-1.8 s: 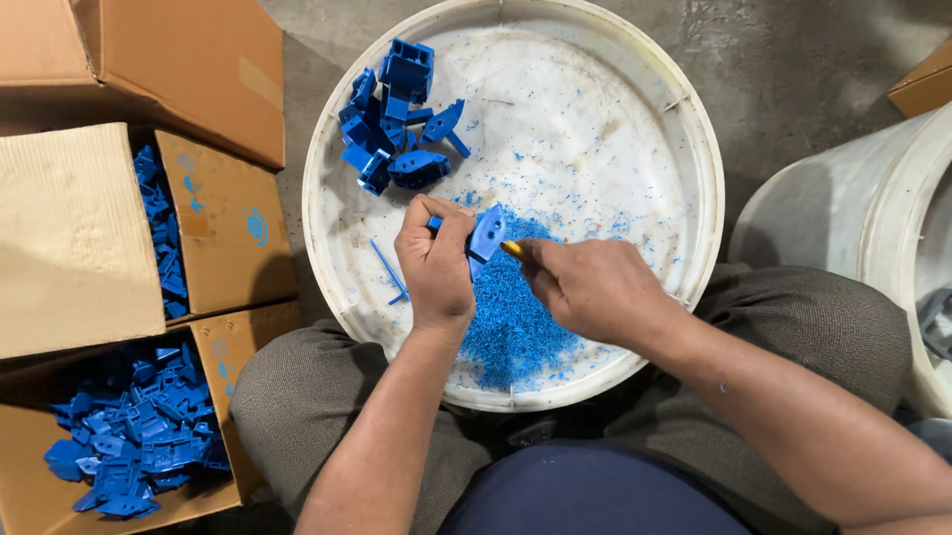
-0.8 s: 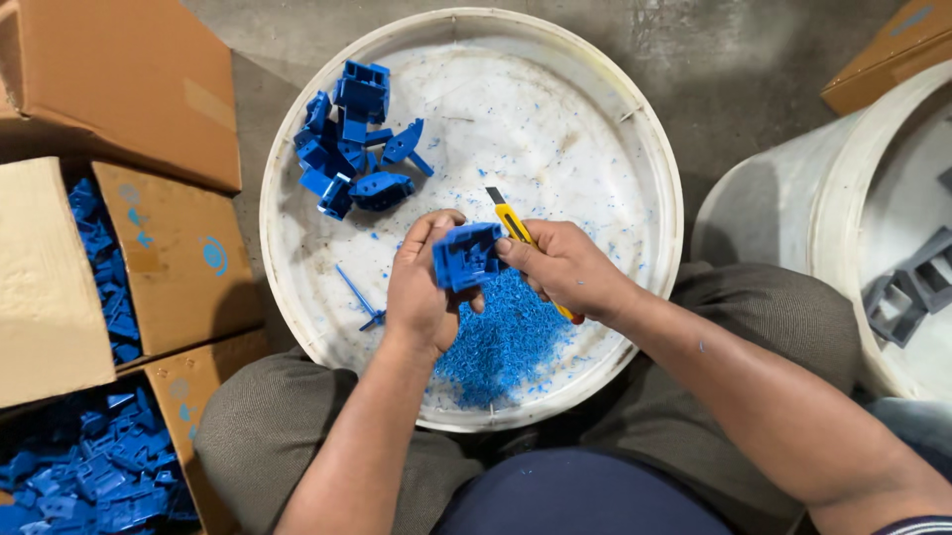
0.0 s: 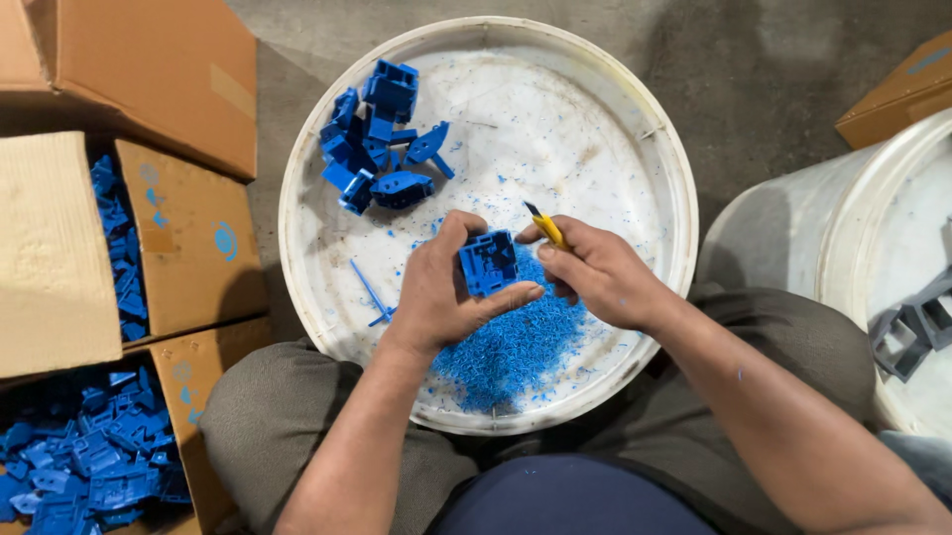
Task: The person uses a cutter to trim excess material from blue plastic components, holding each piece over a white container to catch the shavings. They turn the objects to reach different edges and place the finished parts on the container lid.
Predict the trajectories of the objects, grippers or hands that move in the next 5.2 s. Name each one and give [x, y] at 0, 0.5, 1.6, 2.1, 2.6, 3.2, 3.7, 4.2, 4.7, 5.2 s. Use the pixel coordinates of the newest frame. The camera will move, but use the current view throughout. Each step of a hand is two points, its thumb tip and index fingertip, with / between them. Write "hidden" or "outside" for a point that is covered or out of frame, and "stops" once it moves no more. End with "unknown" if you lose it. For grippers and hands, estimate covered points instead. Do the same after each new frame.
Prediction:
yellow utility cutter: [553, 235] [533, 282] [519, 289] [520, 285] [519, 276] [533, 263] [525, 277] stops
left hand: [540, 299]/[489, 236] [516, 316]/[506, 247] [525, 316]/[515, 263] [535, 307]/[511, 259] [547, 294]/[505, 253] [534, 296]/[497, 244] [527, 310]/[504, 256] [530, 306]/[505, 257] [514, 288]/[488, 244] [513, 293]/[498, 247]
right hand: [545, 251]/[529, 246] [538, 291]/[530, 276] [528, 298]/[531, 279] [525, 299]/[528, 279] [525, 295]/[526, 270] [535, 272]/[531, 264] [531, 287]/[530, 275] [532, 288]/[531, 274] [536, 269]/[541, 273] [530, 273]/[545, 282]

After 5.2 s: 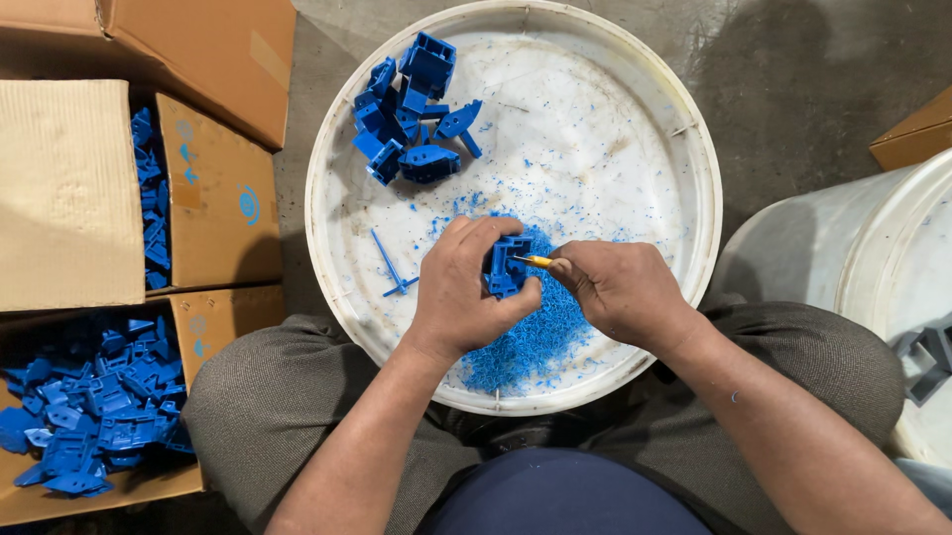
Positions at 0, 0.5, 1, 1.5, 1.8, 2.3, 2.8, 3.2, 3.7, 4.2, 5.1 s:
left hand: [530, 283]/[518, 234] [528, 287]/[519, 237] [552, 278]/[516, 231] [561, 281]/[518, 235] [564, 283]/[518, 230] [553, 266]/[518, 231] [560, 284]/[518, 234] [557, 275]/[520, 231] [549, 288]/[519, 235] [544, 288]/[520, 235] [542, 283]/[518, 233]
right hand: [548, 265]/[561, 275] [539, 269]/[554, 279] [551, 268]/[530, 230] [546, 258]/[554, 280] [540, 261]/[547, 276] [540, 251]/[541, 277] [542, 274]/[544, 260] [543, 267]/[545, 260] [550, 270]/[543, 248] stops

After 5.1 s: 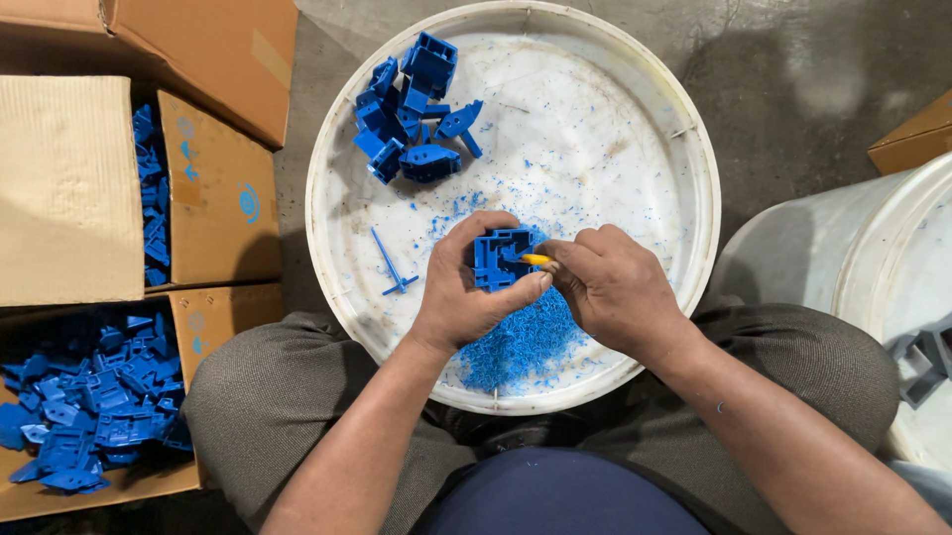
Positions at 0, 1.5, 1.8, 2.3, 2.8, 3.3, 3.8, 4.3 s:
yellow utility cutter: [540, 260] [534, 275] [531, 273] [534, 270] [543, 280] [589, 207] [583, 239] [572, 232]
left hand: [544, 284]/[522, 234] [539, 309]/[532, 244] [541, 300]/[527, 244] [537, 304]/[528, 244] [537, 313]/[526, 248] [529, 286]/[494, 237] [538, 292]/[497, 232] [542, 286]/[500, 236]
right hand: [549, 271]/[543, 252] [542, 289]/[546, 264] [545, 286]/[544, 267] [542, 277]/[546, 273] [552, 287]/[561, 285] [592, 219]/[578, 220] [564, 247]/[568, 221] [564, 258]/[561, 238]

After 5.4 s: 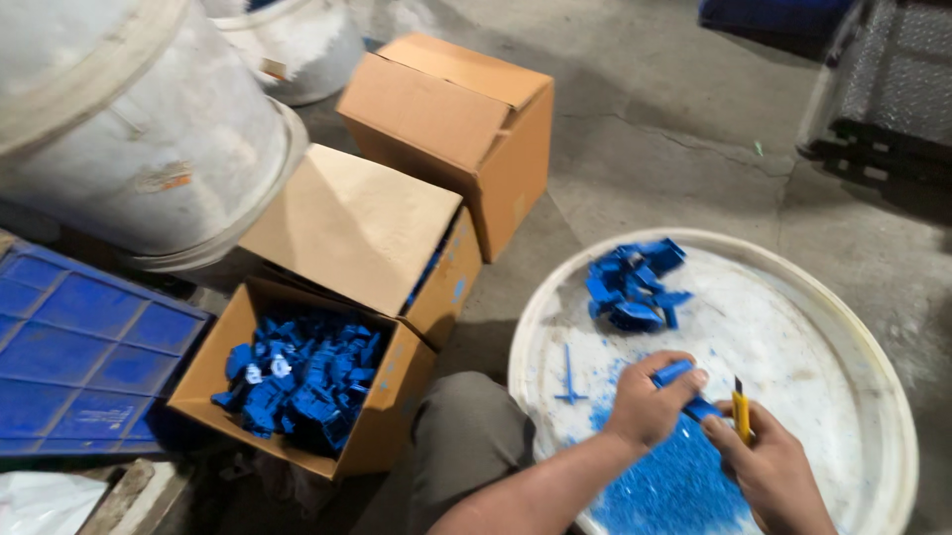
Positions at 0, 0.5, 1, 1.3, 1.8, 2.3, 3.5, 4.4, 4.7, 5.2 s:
yellow utility cutter: [741, 416] [722, 395] [708, 421] [703, 422] [701, 429] [699, 433] [703, 445] [709, 422] [699, 422] [694, 435]
blue plastic housing: [686, 391] [654, 393] [661, 409] [664, 415] [662, 415] [660, 415] [685, 413] [665, 407] [660, 411] [656, 412]
left hand: [694, 378]/[691, 369] [666, 365]/[675, 360] [674, 384]/[676, 384] [677, 387]/[676, 390] [677, 393]/[674, 394] [673, 394]/[671, 397] [696, 386]/[682, 380] [666, 366]/[673, 371] [660, 369]/[661, 379] [663, 366]/[663, 374]
right hand: [705, 420]/[703, 411] [715, 406]/[700, 379] [665, 429]/[697, 423] [664, 428]/[701, 430] [663, 427]/[702, 437] [663, 425]/[702, 447] [679, 450]/[705, 455] [661, 439]/[690, 417] [654, 437]/[693, 437] [654, 437]/[696, 453]

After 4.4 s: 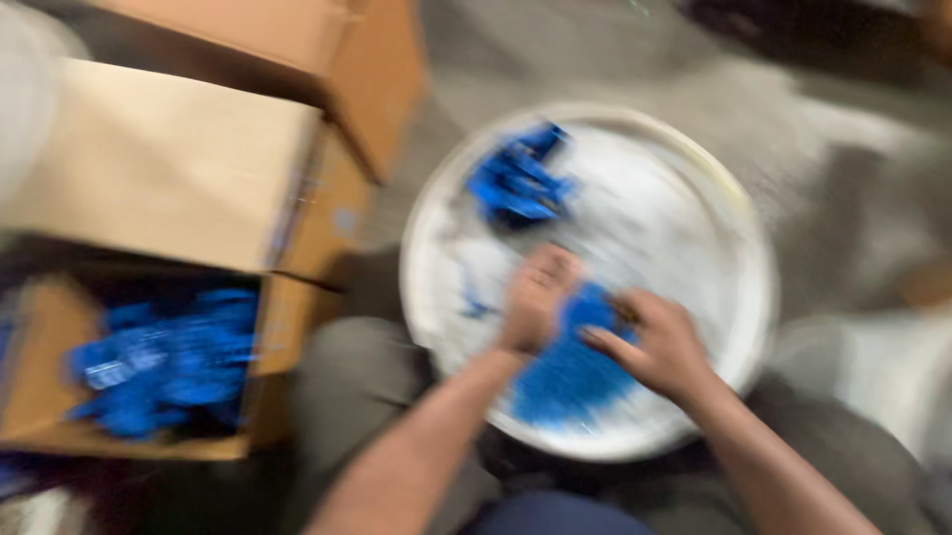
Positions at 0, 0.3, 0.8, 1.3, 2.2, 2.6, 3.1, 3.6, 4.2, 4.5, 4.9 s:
yellow utility cutter: [625, 312] [616, 314] [612, 327] [622, 321] [703, 307] [711, 304] [672, 321] [698, 313] [673, 309] [681, 311] [641, 302]
blue plastic housing: [494, 199] [494, 199] [494, 199] [494, 199] [494, 199] [494, 199] [494, 199] [494, 199] [496, 166] [476, 174] [539, 309]
left hand: [581, 267]/[588, 270] [576, 270]/[577, 280] [578, 266]/[579, 274] [575, 285]/[582, 279] [632, 408]/[623, 350] [665, 513]/[662, 456] [655, 504]/[650, 462] [617, 387]/[623, 358] [513, 186]/[497, 168] [497, 183]/[481, 178] [557, 281]/[562, 269]
right hand: [583, 339]/[607, 311] [576, 338]/[611, 329] [576, 338]/[615, 342] [585, 350]/[615, 320] [689, 315]/[682, 295] [691, 310]/[686, 297] [678, 347]/[674, 324] [690, 325]/[692, 303] [658, 314]/[662, 301] [665, 314]/[672, 292] [643, 316]/[634, 291]

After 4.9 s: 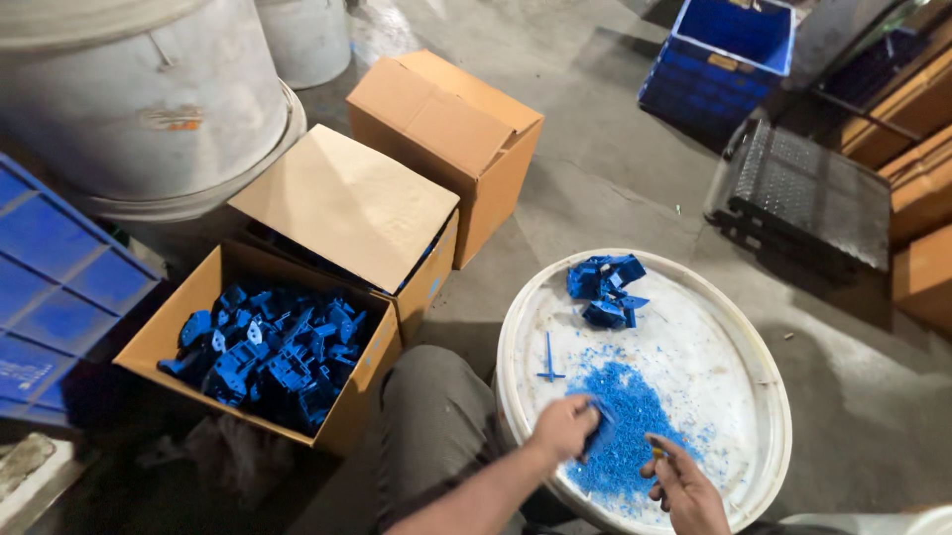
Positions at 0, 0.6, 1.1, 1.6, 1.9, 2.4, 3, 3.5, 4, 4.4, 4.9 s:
yellow utility cutter: [659, 453] [661, 483] [647, 466] [646, 446] [630, 456] [629, 460] [621, 464] [616, 481] [619, 465] [619, 460] [619, 469]
blue plastic housing: [595, 421] [632, 487] [630, 466] [616, 422] [608, 424] [608, 434] [602, 434] stops
left hand: [597, 410]/[600, 403] [628, 482]/[628, 467] [633, 467]/[625, 459] [598, 427]/[609, 426] [608, 406]/[611, 416] [617, 426]/[615, 431] stops
right hand: [661, 466]/[653, 443] [635, 478]/[643, 474] [632, 466]/[645, 464] [651, 456]/[639, 442] [606, 459]/[616, 442] [591, 484]/[622, 462] [590, 481]/[624, 472] [588, 480]/[623, 489] [585, 478]/[622, 473] [582, 471]/[622, 469] [586, 477]/[621, 478]

